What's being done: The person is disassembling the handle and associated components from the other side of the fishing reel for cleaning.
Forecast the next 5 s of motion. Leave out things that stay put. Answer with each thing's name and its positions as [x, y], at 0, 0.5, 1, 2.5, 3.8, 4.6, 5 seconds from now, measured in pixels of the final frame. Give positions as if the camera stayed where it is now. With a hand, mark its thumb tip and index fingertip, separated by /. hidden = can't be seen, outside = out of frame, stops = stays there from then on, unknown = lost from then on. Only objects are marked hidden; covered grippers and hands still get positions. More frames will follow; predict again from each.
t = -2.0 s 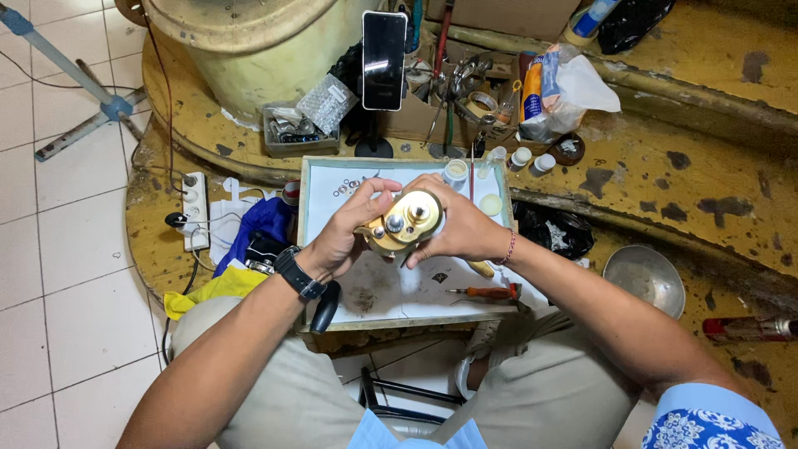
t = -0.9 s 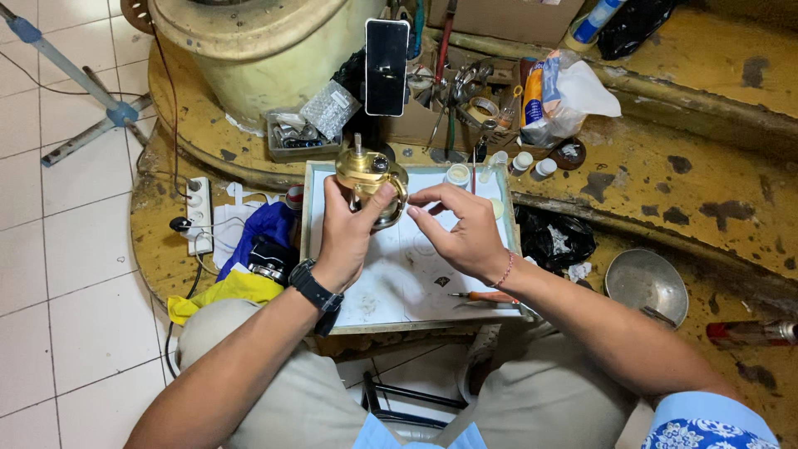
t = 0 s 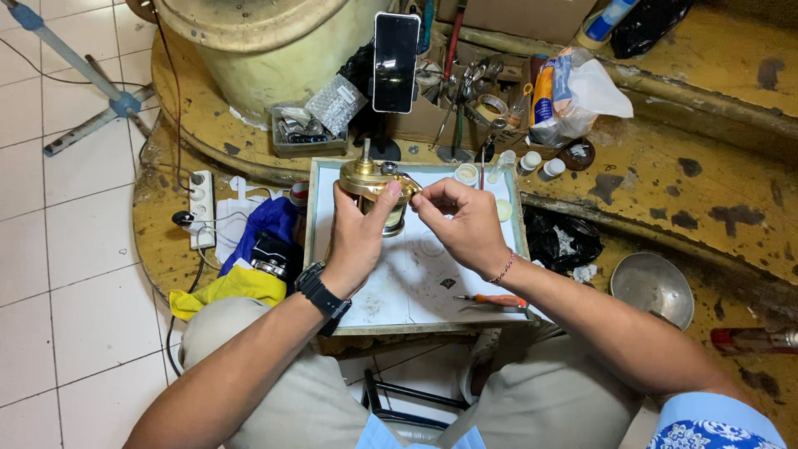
gold fishing reel: [374, 191] [374, 188] [387, 202] [382, 193] [402, 203] [399, 198] [400, 206]
small metal cover plate: [448, 283] [448, 283] hidden hidden [419, 210] [414, 207] [411, 216]
left hand: [401, 183]/[371, 174] [362, 183]/[377, 169] [393, 205]/[384, 169] [408, 226]/[378, 165] [419, 230]/[395, 191] [412, 214]/[388, 188] [418, 228]/[392, 191]
right hand: [416, 199]/[417, 202] [459, 277]/[452, 271] [453, 291]/[450, 281] [444, 275]/[445, 272] [434, 213]/[434, 201] [435, 212]/[435, 199] [426, 223]/[423, 214]

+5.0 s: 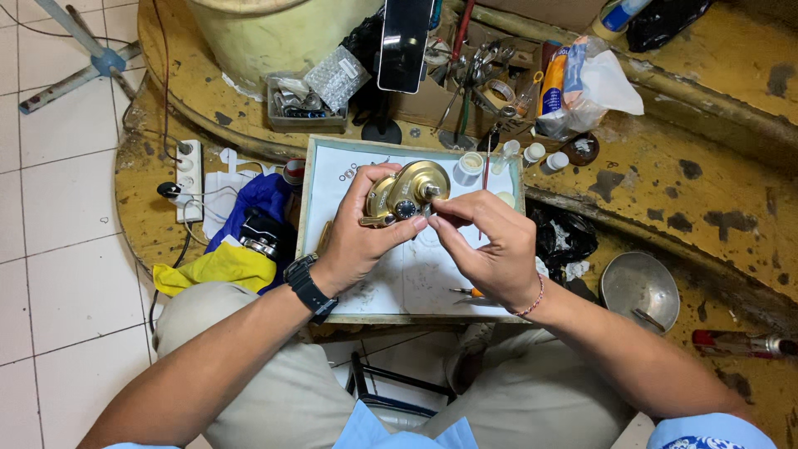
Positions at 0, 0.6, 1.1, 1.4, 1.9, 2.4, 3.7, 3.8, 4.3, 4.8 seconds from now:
gold fishing reel: [407, 195] [407, 194] [407, 187] [407, 187] [404, 187] [405, 187] [410, 188] [410, 188] [392, 176] [399, 181]
small metal cover plate: [425, 211] [420, 208] [422, 203] [426, 200] [420, 202] hidden hidden hidden [402, 183] [411, 194]
left hand: [424, 220]/[398, 178] [421, 230]/[396, 177] [421, 217]/[389, 171] [423, 218]/[393, 173] [421, 211]/[393, 175] [427, 216]/[397, 176] [421, 216]/[403, 168] [424, 216]/[407, 168] [410, 186]/[393, 162] [417, 203]/[394, 166]
right hand: [434, 215]/[432, 206] [440, 204]/[430, 206] [452, 200]/[441, 202] [439, 205]/[431, 208] [428, 215]/[419, 217] [431, 207]/[419, 209] [429, 207]/[425, 203] [430, 208]/[425, 205] [468, 193]/[463, 192] [458, 232]/[458, 231]

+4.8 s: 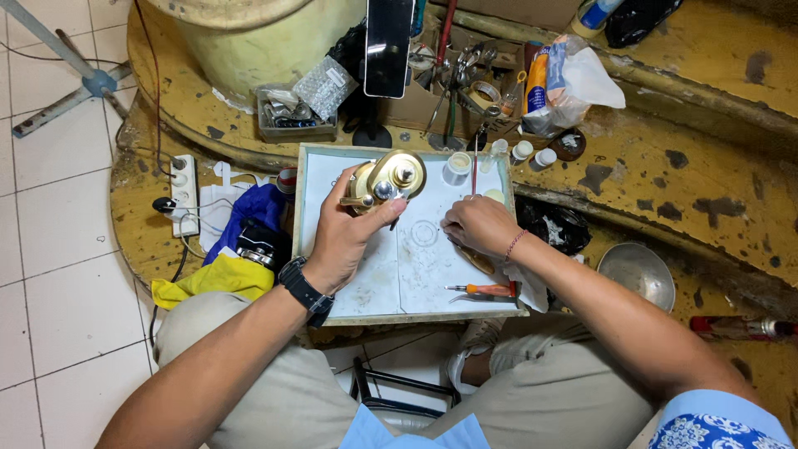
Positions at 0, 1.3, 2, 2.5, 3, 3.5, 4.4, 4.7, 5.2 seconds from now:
wooden-handled screwdriver: [474, 258] [474, 258] [474, 258] [474, 258] [474, 258] [468, 233] [489, 194] [477, 181] [443, 196]
crumpled white tissue: [530, 286] [530, 286] [530, 286] [530, 286] [530, 286] [532, 285] [480, 254] [480, 254] hidden
left hand: [405, 202]/[382, 168] [411, 209]/[391, 180] [414, 204]/[397, 182] [412, 200]/[401, 183] [399, 192]/[388, 175] [402, 200]/[388, 172] [417, 213]/[381, 172] stops
right hand: [450, 231]/[450, 229] [419, 206]/[421, 203] [420, 202]/[420, 202] [422, 203]/[415, 195] [473, 221]/[470, 228] [471, 246]/[474, 241] [483, 199]/[487, 182] [465, 194]/[477, 158] [445, 216]/[482, 186]

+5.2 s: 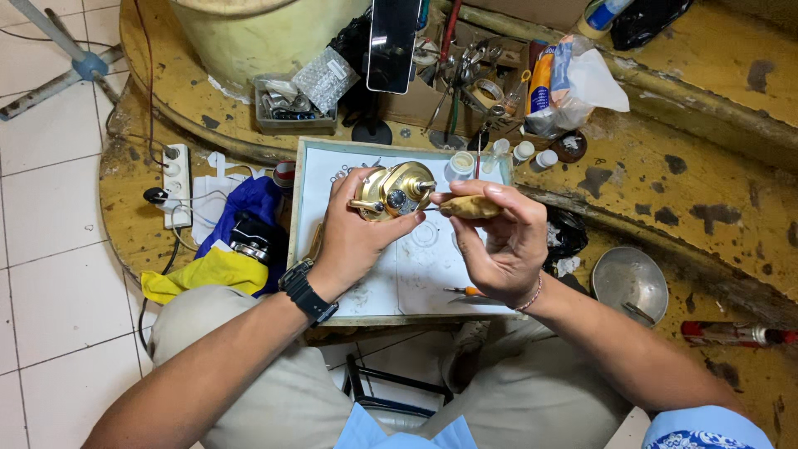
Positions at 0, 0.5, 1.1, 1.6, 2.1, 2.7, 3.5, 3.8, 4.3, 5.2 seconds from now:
wooden-handled screwdriver: [464, 207] [457, 214] [449, 221] [462, 225] [488, 228] [500, 225] [497, 233] [501, 232] [499, 233] [514, 239]
right hand: [452, 220]/[492, 191] [444, 219]/[479, 194] [434, 224]/[455, 210] [453, 234]/[461, 213] [466, 224]/[465, 202] [455, 227]/[462, 196] [450, 222]/[454, 195] [455, 219]/[458, 192] [450, 221]/[455, 200] [455, 220]/[447, 205]

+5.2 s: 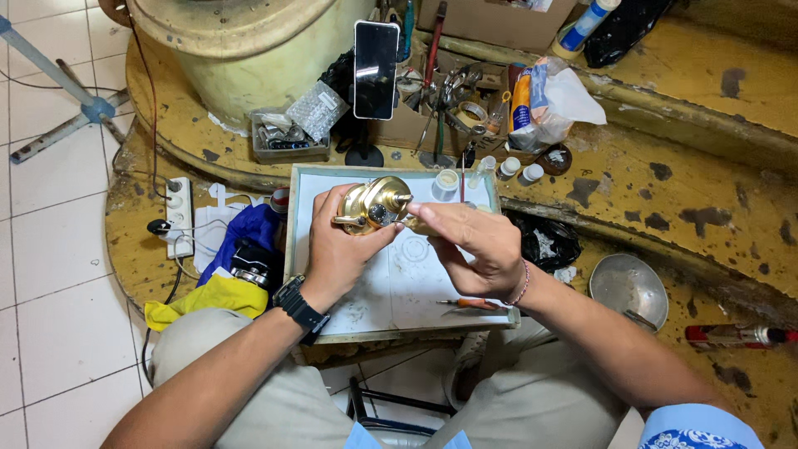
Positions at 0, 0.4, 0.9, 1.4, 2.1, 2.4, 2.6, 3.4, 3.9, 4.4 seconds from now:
wooden-handled screwdriver: [418, 223] [413, 218] [404, 224] [426, 211] [423, 239] [423, 240] [424, 239] [434, 233] [427, 223] [427, 221]
right hand: [430, 231]/[418, 216] [429, 224]/[419, 220] [422, 224]/[419, 227] [435, 208]/[440, 209] [432, 246]/[433, 244] [434, 249]/[435, 243] [432, 249]/[433, 239] [406, 228]/[405, 226] [401, 223]/[400, 221] [404, 219]/[401, 218]

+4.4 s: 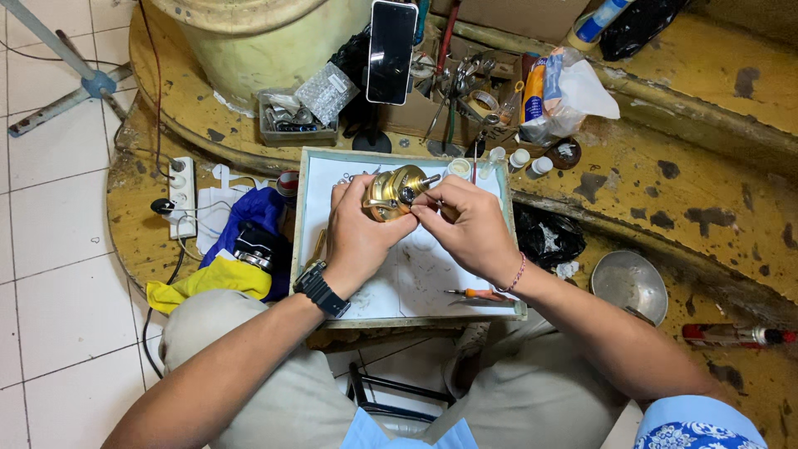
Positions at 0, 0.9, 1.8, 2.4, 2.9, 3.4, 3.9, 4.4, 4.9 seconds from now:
wooden-handled screwdriver: [444, 208] [452, 204] [490, 192] [487, 158] [461, 161] [455, 168] stops
left hand: [411, 221]/[385, 187] [427, 210]/[396, 187] [428, 213]/[393, 174] [425, 210]/[390, 179] [427, 210]/[391, 180] [421, 208]/[380, 174] stops
right hand: [420, 206]/[417, 205] [428, 207]/[418, 200] [465, 200]/[494, 178] [467, 167]/[482, 143] [454, 173]/[489, 130] [449, 183]/[484, 144] [446, 184]/[478, 147] stops

